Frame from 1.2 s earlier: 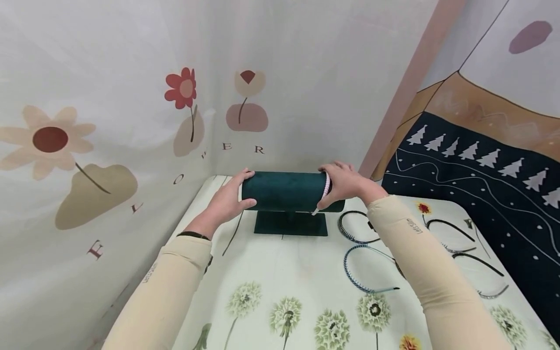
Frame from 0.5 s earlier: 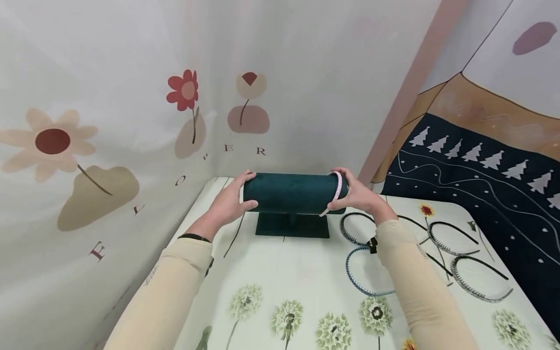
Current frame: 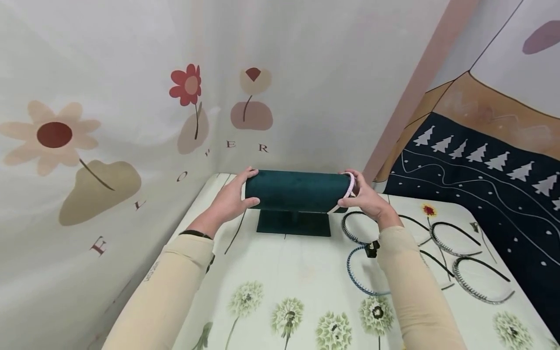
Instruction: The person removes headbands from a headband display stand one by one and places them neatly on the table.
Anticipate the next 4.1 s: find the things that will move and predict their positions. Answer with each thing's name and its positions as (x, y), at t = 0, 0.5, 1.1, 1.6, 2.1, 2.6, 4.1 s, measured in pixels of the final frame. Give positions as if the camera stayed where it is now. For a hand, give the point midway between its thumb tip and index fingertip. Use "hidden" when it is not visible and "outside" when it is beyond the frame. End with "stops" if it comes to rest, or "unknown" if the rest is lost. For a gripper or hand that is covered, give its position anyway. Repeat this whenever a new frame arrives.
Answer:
pink headband: (350, 189) (370, 195) (355, 238) (309, 257) (300, 260) stops
right hand: (337, 186) (360, 191) (344, 232) (305, 255) (298, 260) stops

